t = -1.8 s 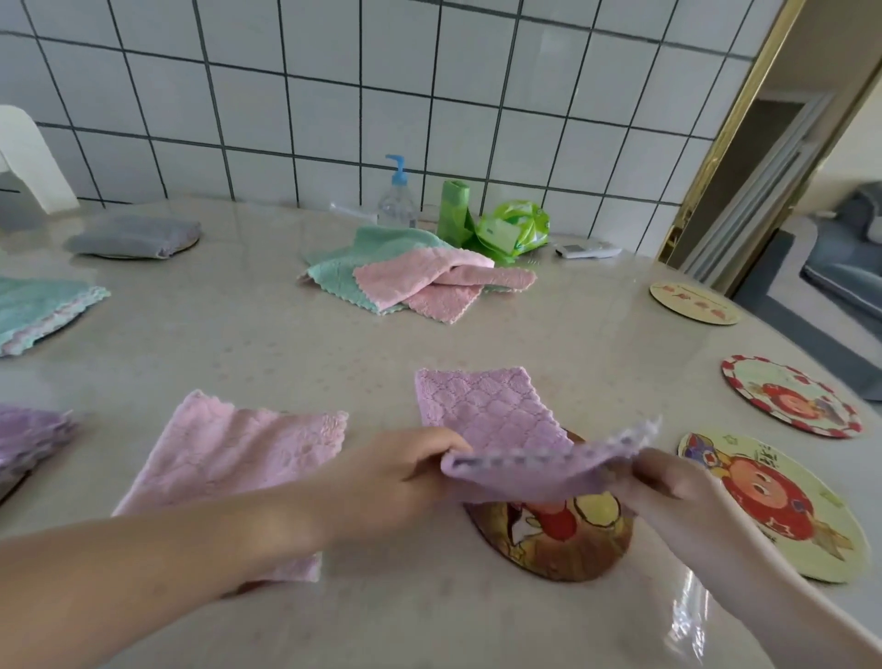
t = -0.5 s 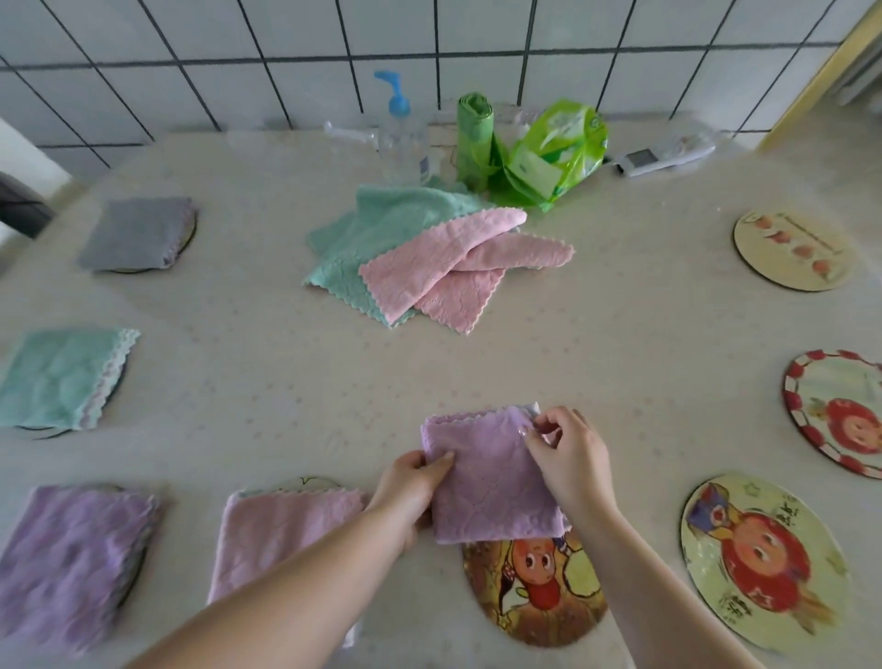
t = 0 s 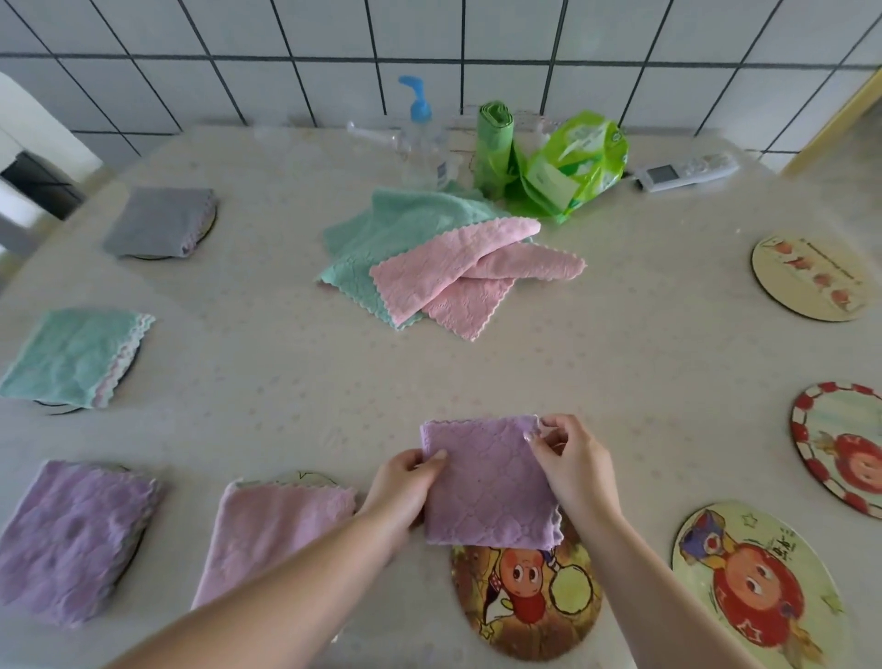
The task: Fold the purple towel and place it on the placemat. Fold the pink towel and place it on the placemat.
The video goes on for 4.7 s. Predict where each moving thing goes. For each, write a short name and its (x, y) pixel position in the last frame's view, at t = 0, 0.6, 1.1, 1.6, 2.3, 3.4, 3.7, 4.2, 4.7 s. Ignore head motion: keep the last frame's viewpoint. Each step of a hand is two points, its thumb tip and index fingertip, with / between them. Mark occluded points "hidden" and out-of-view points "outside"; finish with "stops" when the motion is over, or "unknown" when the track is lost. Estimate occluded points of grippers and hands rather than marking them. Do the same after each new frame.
purple towel: (489, 481) (494, 482) (485, 479) (486, 486) (513, 568) (499, 541) stops
pink towel with green backing: (444, 265) (444, 265) (444, 265) (444, 265) (444, 265) (444, 265) (444, 265) (455, 262) (473, 248)
left hand: (445, 449)/(453, 461) (429, 435)/(422, 428) (486, 489)/(480, 452) (432, 469)/(418, 431) (472, 536)/(466, 497) (494, 496)/(482, 441) (442, 352)/(426, 321) (423, 268)/(428, 251) (415, 239)/(416, 237)
right hand: (530, 432)/(538, 426) (546, 429)/(544, 423) (496, 472)/(506, 435) (551, 478)/(558, 448) (579, 578)/(578, 521) (551, 508)/(527, 445) (498, 356)/(484, 315) (488, 256)/(468, 236) (525, 237)/(524, 232)

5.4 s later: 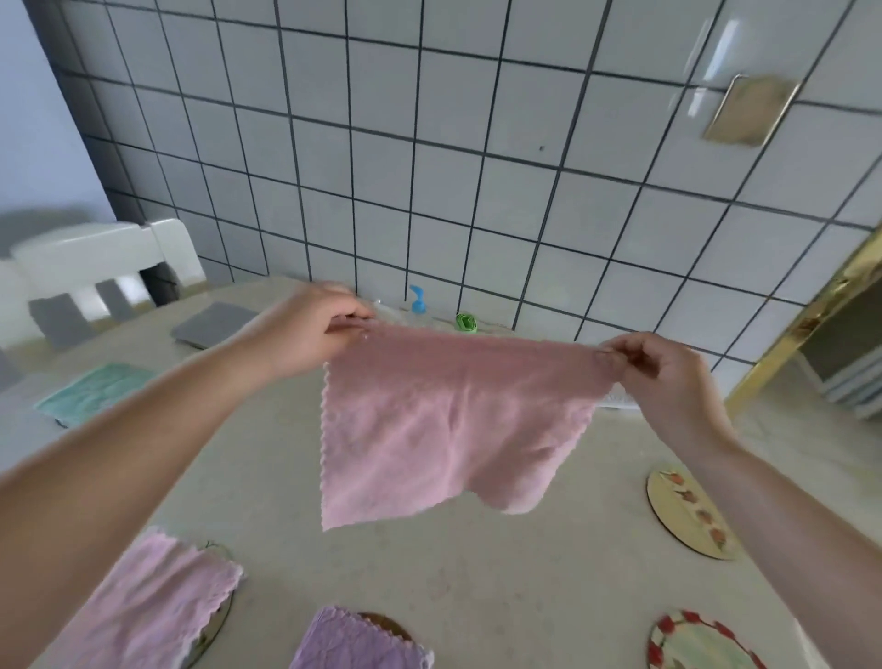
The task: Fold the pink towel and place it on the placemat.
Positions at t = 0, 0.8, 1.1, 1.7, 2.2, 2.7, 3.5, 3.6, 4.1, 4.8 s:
pink towel with green backing: (455, 421) (570, 486) (553, 622) (542, 628) (540, 620) (541, 618) (539, 622) (539, 622) (525, 611) (548, 613)
left hand: (361, 333)/(370, 320) (456, 460)/(472, 459) (452, 613)/(449, 625) (452, 553)/(446, 560) (458, 533)/(442, 546) (460, 520)/(446, 518) (516, 621)/(502, 565) (508, 611)/(492, 556) outside (499, 599)/(503, 605)
right hand: (601, 353)/(596, 354) (731, 533)/(729, 526) outside (652, 634)/(648, 645) (645, 605)/(641, 614) (641, 591)/(649, 593) (567, 637)/(585, 600) (576, 641)/(594, 604) (548, 565)/(539, 544) (581, 591)/(590, 598)

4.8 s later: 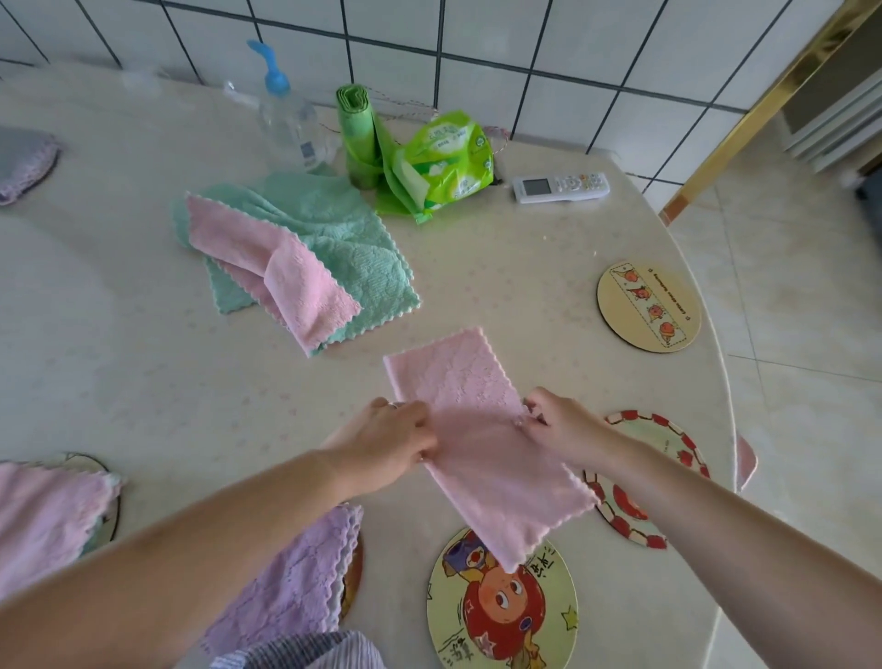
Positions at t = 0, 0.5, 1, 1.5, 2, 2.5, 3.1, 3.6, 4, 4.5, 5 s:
pink towel with green backing: (482, 444) (480, 452) (474, 455) (477, 475) (478, 464) (483, 423) (476, 424) (482, 417) (482, 429) (476, 424) (482, 487)
left hand: (428, 444)/(434, 446) (409, 456)/(421, 451) (399, 511)/(437, 489) (409, 548)/(426, 534) (423, 540)/(450, 514) (436, 425)/(429, 454) (435, 402)/(434, 426) (492, 433)/(501, 412) (486, 424)/(465, 368) (429, 420)/(411, 392) (442, 483)/(439, 484)
right hand: (516, 418)/(526, 422) (536, 475)/(537, 464) (532, 533)/(503, 520) (546, 581)/(525, 553) (540, 530)/(517, 517) (548, 409)/(538, 427) (540, 391)/(531, 396) (529, 415)/(522, 386) (501, 422)/(518, 376) (531, 421)/(539, 398) (538, 498)/(534, 507)

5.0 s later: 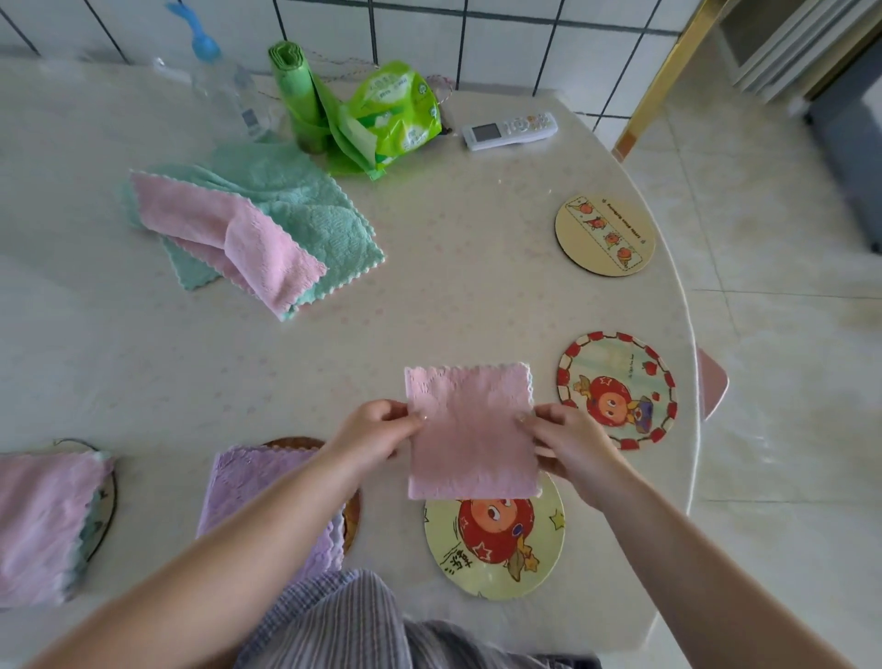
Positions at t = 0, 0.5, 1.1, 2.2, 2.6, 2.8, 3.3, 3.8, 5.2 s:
pink towel with green backing: (471, 430) (496, 521) (504, 525) hidden hidden (499, 505) stops
pink towel with green backing: (232, 239) (232, 239) (232, 239) (245, 254) (263, 250) (303, 255) (454, 365) (363, 234) (421, 345)
left hand: (425, 414)/(422, 416) (443, 512)/(448, 506) (406, 464)/(414, 456) (230, 227)/(250, 213) (230, 235)/(220, 237) (221, 246)/(216, 249) (205, 311)/(206, 318) (134, 223)/(125, 228) (308, 345)/(316, 355)
right hand: (516, 414)/(514, 424) (550, 516)/(545, 531) (561, 479)/(552, 467) (285, 267)/(292, 246) (312, 254)/(307, 257) (386, 249)/(382, 246) (582, 247)/(585, 242) (565, 139)/(562, 134) (495, 289)/(503, 298)

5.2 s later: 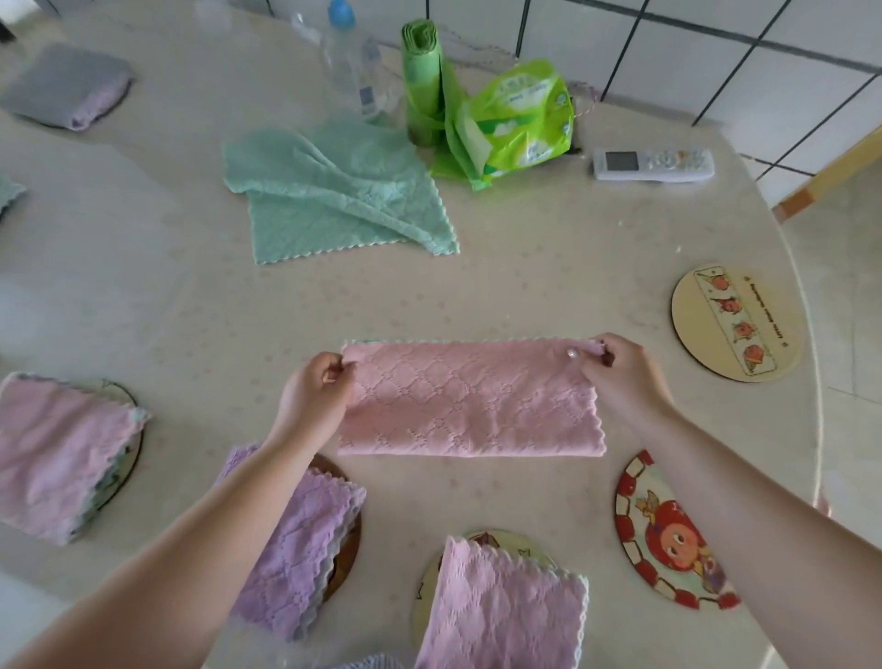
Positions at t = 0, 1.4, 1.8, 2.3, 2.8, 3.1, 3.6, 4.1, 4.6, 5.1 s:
pink towel with green backing: (471, 397) (472, 397) (475, 397) (468, 399) (496, 398) (496, 393) (499, 392) (495, 378) (495, 369) (496, 365)
left hand: (353, 361)/(357, 374) (441, 393)/(431, 349) (458, 433)/(466, 405) (464, 454)/(467, 459) (427, 399)/(433, 393) (426, 385)/(443, 382) (441, 425)/(448, 424) (438, 387)/(435, 403) (450, 358)/(439, 338) (459, 375)/(453, 334)
right hand: (576, 356)/(582, 369) (506, 402)/(518, 359) (513, 356)/(503, 328) (461, 348)/(478, 354) (530, 383)/(548, 392) (551, 409)/(554, 396) (544, 444)/(532, 430) (545, 403)/(546, 413) (532, 376)/(555, 340) (552, 334)/(554, 341)

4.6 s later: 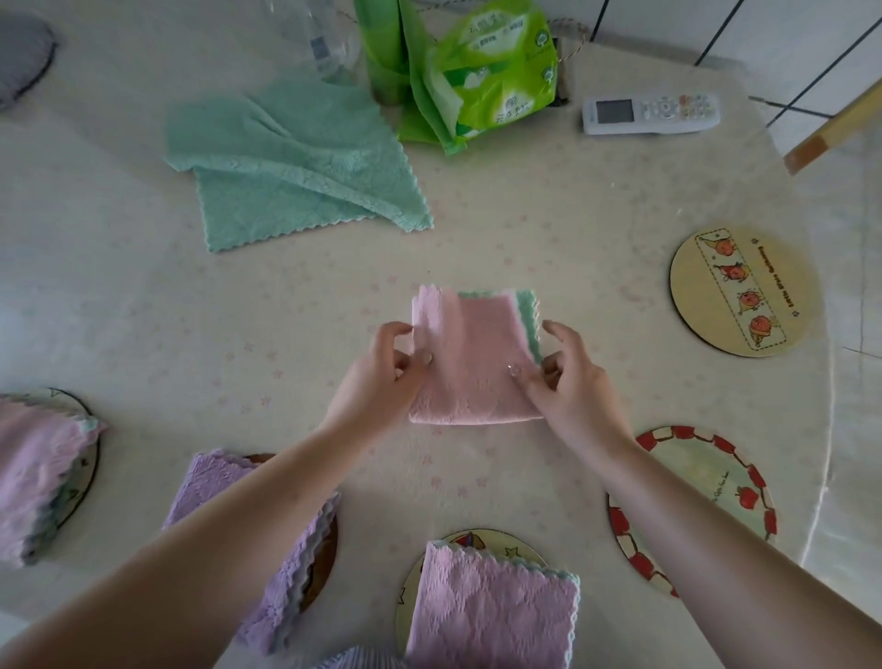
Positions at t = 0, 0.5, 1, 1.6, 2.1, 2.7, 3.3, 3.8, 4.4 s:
pink towel with green backing: (475, 357) (477, 352) (477, 352) (475, 356) (469, 379) (640, 516) (747, 529) (712, 520) (727, 539)
left hand: (425, 348)/(414, 325) (435, 365)/(429, 321) (439, 368)/(436, 324) (444, 362)/(410, 298) (420, 373)/(435, 374) (581, 483)/(587, 476) (673, 498)/(685, 491) (646, 486)/(646, 473) (610, 470)/(596, 444)
right hand: (515, 364)/(541, 322) (537, 315)/(540, 322) (523, 325)/(521, 299) (511, 353)/(540, 297) (511, 375)/(511, 381) (688, 530)/(664, 520) (804, 546)/(791, 527) (773, 537)/(797, 519) (788, 499)/(805, 495)

